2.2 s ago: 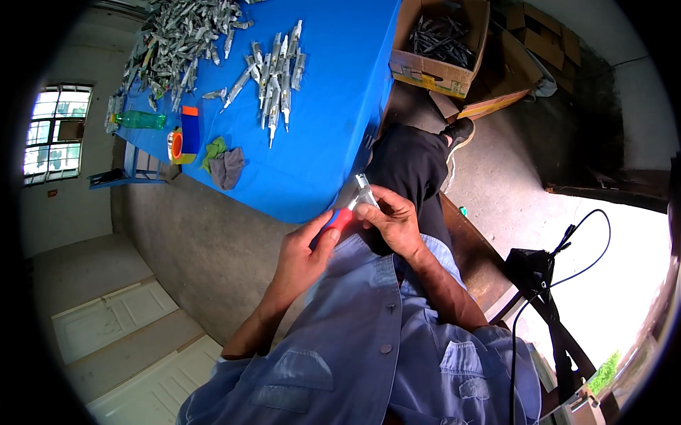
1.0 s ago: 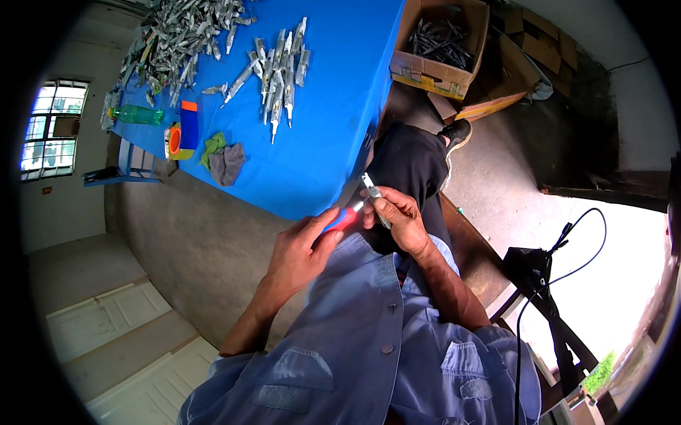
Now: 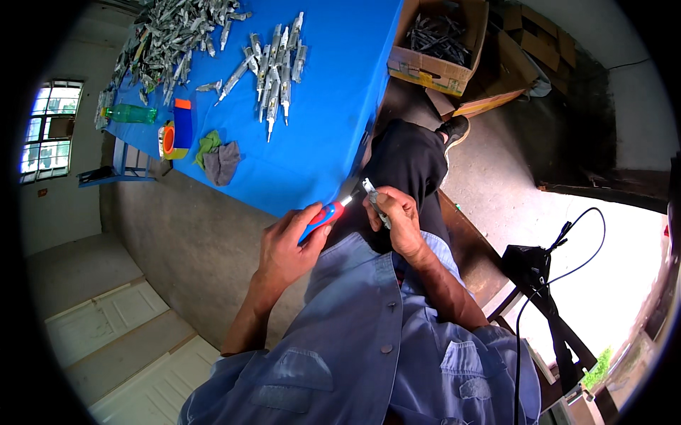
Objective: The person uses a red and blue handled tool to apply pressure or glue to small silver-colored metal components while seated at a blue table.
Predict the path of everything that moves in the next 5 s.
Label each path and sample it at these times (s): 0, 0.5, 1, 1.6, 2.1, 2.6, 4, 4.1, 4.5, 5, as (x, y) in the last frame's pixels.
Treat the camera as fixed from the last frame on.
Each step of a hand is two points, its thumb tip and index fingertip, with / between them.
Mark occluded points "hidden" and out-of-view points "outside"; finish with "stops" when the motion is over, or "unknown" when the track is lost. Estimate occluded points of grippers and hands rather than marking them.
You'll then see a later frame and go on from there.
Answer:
red and blue handled tool: (327, 216) (332, 217) (333, 215) (327, 217) (332, 221) (331, 222) (328, 230) stops
small silver metal component: (376, 201) (364, 195) (360, 197) (358, 199) (358, 202) (359, 201) (354, 208) stops
left hand: (326, 227)/(321, 205) (328, 231)/(324, 207) (329, 228)/(327, 206) (324, 230)/(323, 208) (328, 232)/(327, 211) (328, 234)/(326, 214) (328, 243)/(328, 217) stops
right hand: (377, 196)/(365, 207) (367, 200)/(358, 204) (355, 209)/(351, 207) (348, 212)/(350, 207) (350, 214)/(350, 211) (348, 216)/(350, 210) (343, 221)/(353, 215) (344, 220)/(354, 217) stops

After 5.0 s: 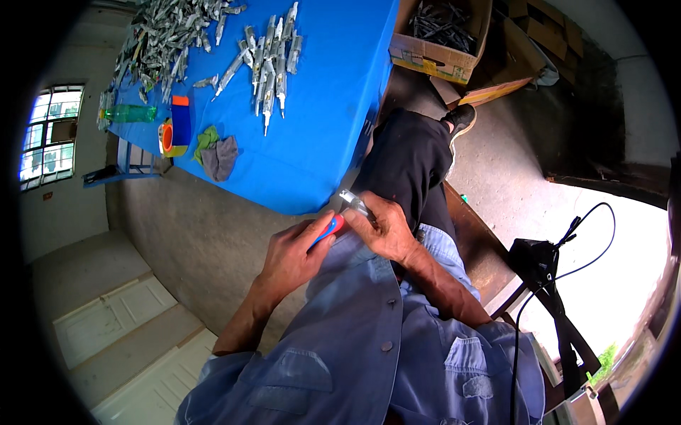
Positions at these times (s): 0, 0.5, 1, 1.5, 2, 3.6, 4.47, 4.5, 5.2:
red and blue handled tool: (330, 226) (328, 225) (329, 223) (325, 222) (316, 210) (321, 213) (320, 213) (320, 213) (326, 215)
left hand: (331, 238)/(331, 212) (331, 233)/(330, 207) (330, 233)/(329, 208) (326, 233)/(325, 207) (311, 223)/(316, 196) (320, 224)/(321, 200) (316, 225)/(317, 199) (316, 225)/(317, 199) (322, 227)/(323, 201)
right hand: (346, 215)/(357, 213) (344, 214)/(357, 212) (343, 212)/(354, 211) (343, 215)/(353, 212) (348, 210)/(356, 197) (345, 205)/(354, 194) stops

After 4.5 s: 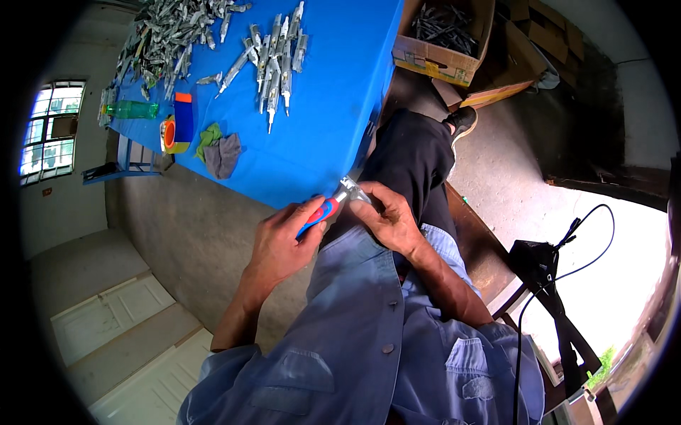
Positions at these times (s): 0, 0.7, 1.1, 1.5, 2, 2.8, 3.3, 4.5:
left hand: (319, 223)/(321, 198) (325, 225)/(327, 200) (326, 226)/(329, 200) (322, 229)/(327, 202) (320, 229)/(327, 202) (321, 229)/(328, 203) (323, 228)/(333, 204) (321, 227)/(326, 206)

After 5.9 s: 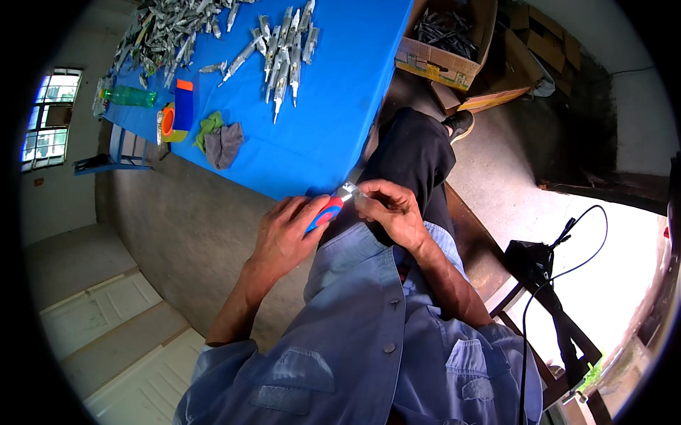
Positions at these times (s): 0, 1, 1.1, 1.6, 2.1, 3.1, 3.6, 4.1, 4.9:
red and blue handled tool: (328, 211) (329, 219) (327, 219) (323, 219) (326, 221) (314, 216) (330, 219) (340, 224) (339, 226)
left hand: (323, 223)/(327, 197) (329, 231)/(332, 201) (327, 232)/(330, 202) (324, 230)/(326, 203) (326, 233)/(329, 205) (318, 225)/(314, 199) (331, 229)/(329, 202) (341, 236)/(336, 213) (339, 239)/(335, 217)

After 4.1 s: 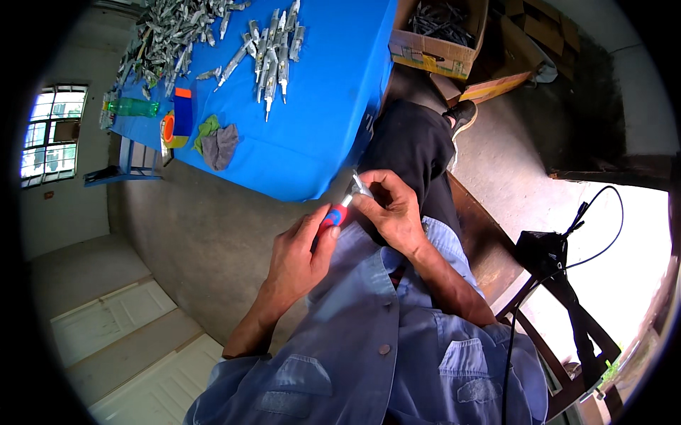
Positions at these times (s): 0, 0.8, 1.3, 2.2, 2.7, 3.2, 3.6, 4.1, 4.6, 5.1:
right hand: (354, 197)/(358, 182) (354, 201)/(358, 186) (355, 201)/(358, 187) (356, 202)/(360, 185) (357, 203)/(359, 189) (356, 205)/(359, 189) (355, 208)/(359, 191) (356, 206)/(359, 190) (355, 207)/(357, 192) (355, 210)/(357, 196)

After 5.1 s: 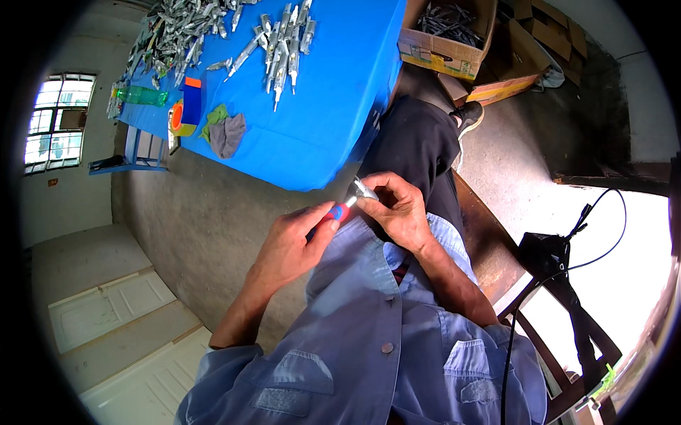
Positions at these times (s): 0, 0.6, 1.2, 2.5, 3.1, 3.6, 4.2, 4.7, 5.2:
red and blue handled tool: (335, 214) (329, 211) (335, 213) (265, 137) (269, 139) (236, 108) (215, 95) stops
small silver metal component: (364, 190) (365, 188) (365, 193) (398, 189) (403, 183) (405, 182) (397, 181) (372, 145) (267, 16)
left hand: (334, 222)/(334, 204) (326, 222)/(327, 203) (333, 225)/(335, 210) (276, 145)/(261, 130) (280, 149)/(268, 134) (251, 112)/(244, 109) (225, 107)/(213, 101) (239, 128)/(232, 123) (280, 13)/(270, 4)
right hand: (359, 202)/(361, 188) (365, 203)/(361, 184) (366, 210)/(361, 192) (409, 170)/(384, 164) (415, 168)/(387, 161) (415, 169)/(392, 162) (403, 168)/(387, 160) (369, 157)/(364, 139) (293, 136)/(283, 121)

